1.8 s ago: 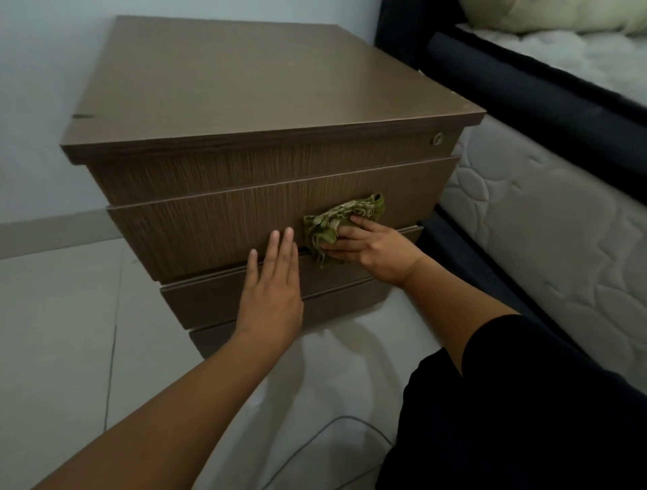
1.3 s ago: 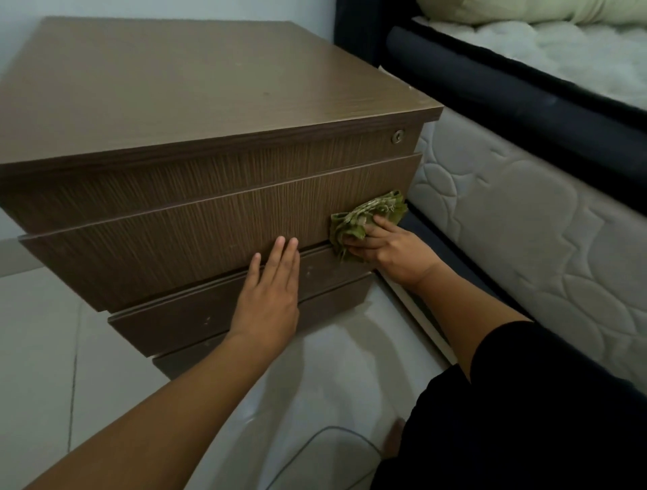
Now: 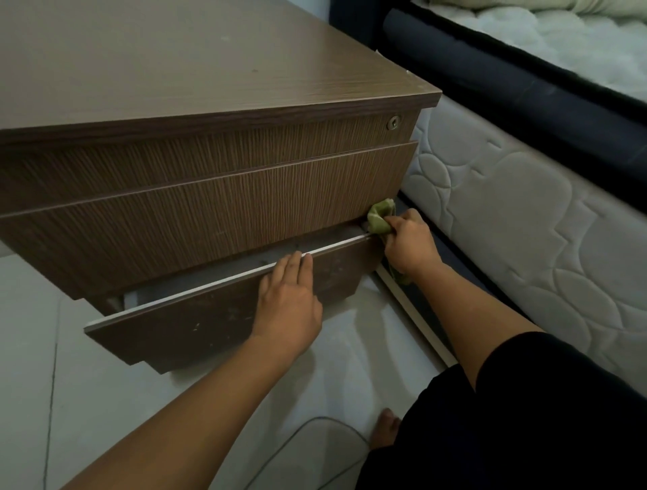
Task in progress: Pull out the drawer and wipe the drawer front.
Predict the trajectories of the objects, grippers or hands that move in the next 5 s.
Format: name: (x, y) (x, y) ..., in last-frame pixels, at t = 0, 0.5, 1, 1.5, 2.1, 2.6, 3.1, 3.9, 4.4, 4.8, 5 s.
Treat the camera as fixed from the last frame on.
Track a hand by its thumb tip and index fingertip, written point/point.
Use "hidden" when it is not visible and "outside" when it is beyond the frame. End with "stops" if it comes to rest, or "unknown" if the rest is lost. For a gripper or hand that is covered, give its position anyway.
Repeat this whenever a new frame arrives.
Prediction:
green striped rag: (382, 218) (367, 225) (297, 248) (194, 279) (100, 361) (240, 345) (240, 326) (123, 333) (106, 318) (170, 304) (208, 294)
brown wooden drawer: (248, 303) (242, 311) (244, 312) (238, 313) (228, 319) (252, 302) (247, 283) (254, 278) stops
left hand: (317, 288)/(305, 244) (250, 303)/(224, 260) (237, 307)/(217, 264) (109, 334)/(100, 303) (63, 371)/(61, 343) (124, 353)/(135, 339) (135, 335)/(105, 309) (63, 347)/(73, 322) (56, 328)/(98, 319) (109, 315)/(86, 312) (132, 309)/(105, 307)
right hand: (389, 232)/(382, 223) (370, 239)/(371, 232) (288, 273)/(298, 255) (195, 305)/(202, 283) (104, 365)/(102, 349) (236, 329)/(258, 289) (240, 307)/(257, 269) (122, 355)/(132, 333) (119, 333)/(113, 319) (184, 312)/(178, 293) (222, 298)/(214, 284)

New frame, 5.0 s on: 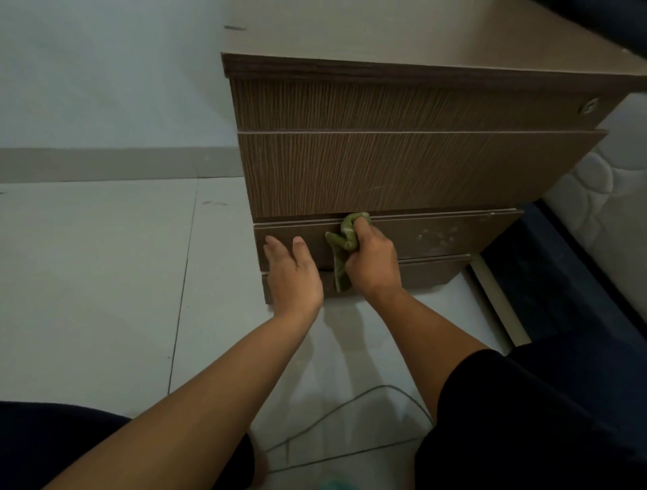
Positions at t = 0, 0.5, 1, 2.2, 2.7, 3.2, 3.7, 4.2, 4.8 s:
green striped rag: (345, 242) (437, 236) (472, 236) (493, 238) (445, 245) (388, 251) (323, 255) (271, 272) (314, 319)
brown wooden drawer: (404, 276) (404, 276) (404, 276) (404, 276) (404, 276) (404, 276) (404, 276) (404, 276) (346, 279)
left hand: (296, 236)/(267, 231) (379, 236)/(338, 227) (433, 247)/(392, 227) (438, 276)/(414, 241) (407, 277)/(382, 243) (337, 277)/(297, 236) (277, 252)/(267, 242) (237, 260)/(251, 265) (287, 286)/(274, 271)
right hand: (357, 249)/(351, 235) (449, 241)/(445, 230) (485, 240)/(479, 226) (465, 243)/(503, 243) (429, 243)/(439, 255) (369, 254)/(378, 258) (286, 260)/(282, 264) (257, 293)/(257, 302) (311, 297)/(319, 264)

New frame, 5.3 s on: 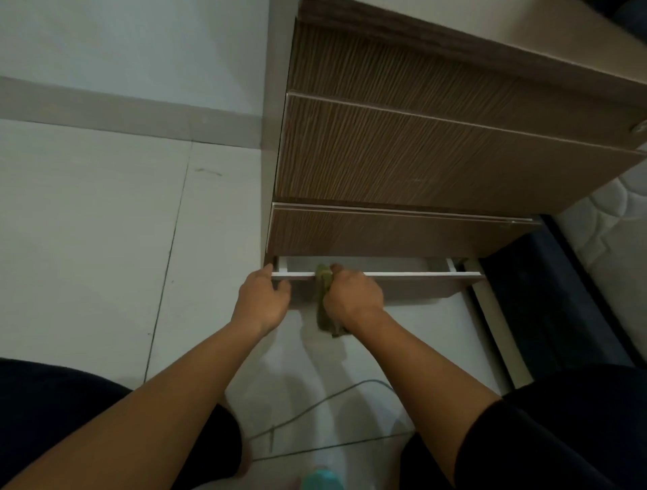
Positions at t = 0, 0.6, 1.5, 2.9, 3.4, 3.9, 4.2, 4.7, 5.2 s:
green striped rag: (325, 298) (322, 279) (473, 287) (423, 278) (364, 276) (302, 275) (296, 263) (261, 316) (237, 270)
brown wooden drawer: (376, 288) (373, 287) (368, 287) (362, 274) stops
left hand: (284, 277)/(270, 264) (291, 277)/(280, 264) (366, 309)/(372, 277) (367, 304)/(365, 268) (323, 295)/(317, 257) (293, 272)/(290, 255) (270, 252)/(277, 262) (255, 249)/(266, 272) (260, 256)/(274, 273)
right hand: (336, 282)/(336, 264) (295, 304)/(285, 268) (462, 305)/(474, 291) (439, 269)/(434, 266) (379, 267)/(375, 266) (308, 264)/(307, 264) (259, 268)/(257, 272) (265, 310)/(257, 311) (276, 270)/(259, 274)

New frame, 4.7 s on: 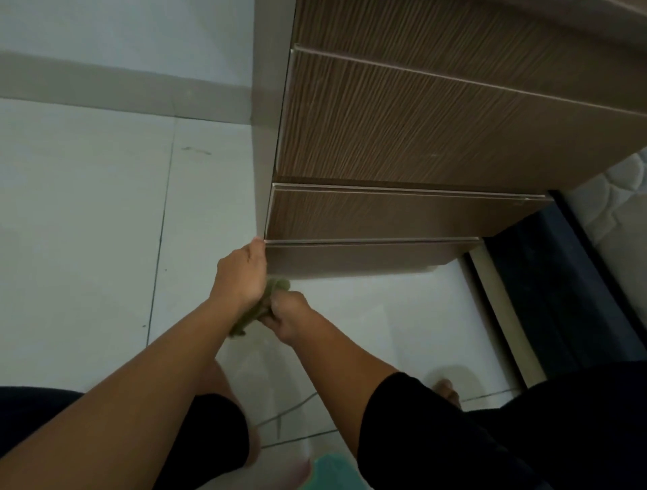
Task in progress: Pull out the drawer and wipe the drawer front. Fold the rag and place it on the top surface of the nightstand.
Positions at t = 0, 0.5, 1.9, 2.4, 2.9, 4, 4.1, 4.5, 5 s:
green striped rag: (262, 304) (235, 257) (356, 266) (398, 263) (435, 261) (479, 240) (479, 235) (484, 185) (587, 3)
left hand: (254, 235)/(267, 259) (260, 242)/(275, 259) (350, 251)/(334, 253) unknown
right hand: (266, 298)/(258, 299) (276, 256)/(258, 260) (373, 256)/(357, 248) unknown

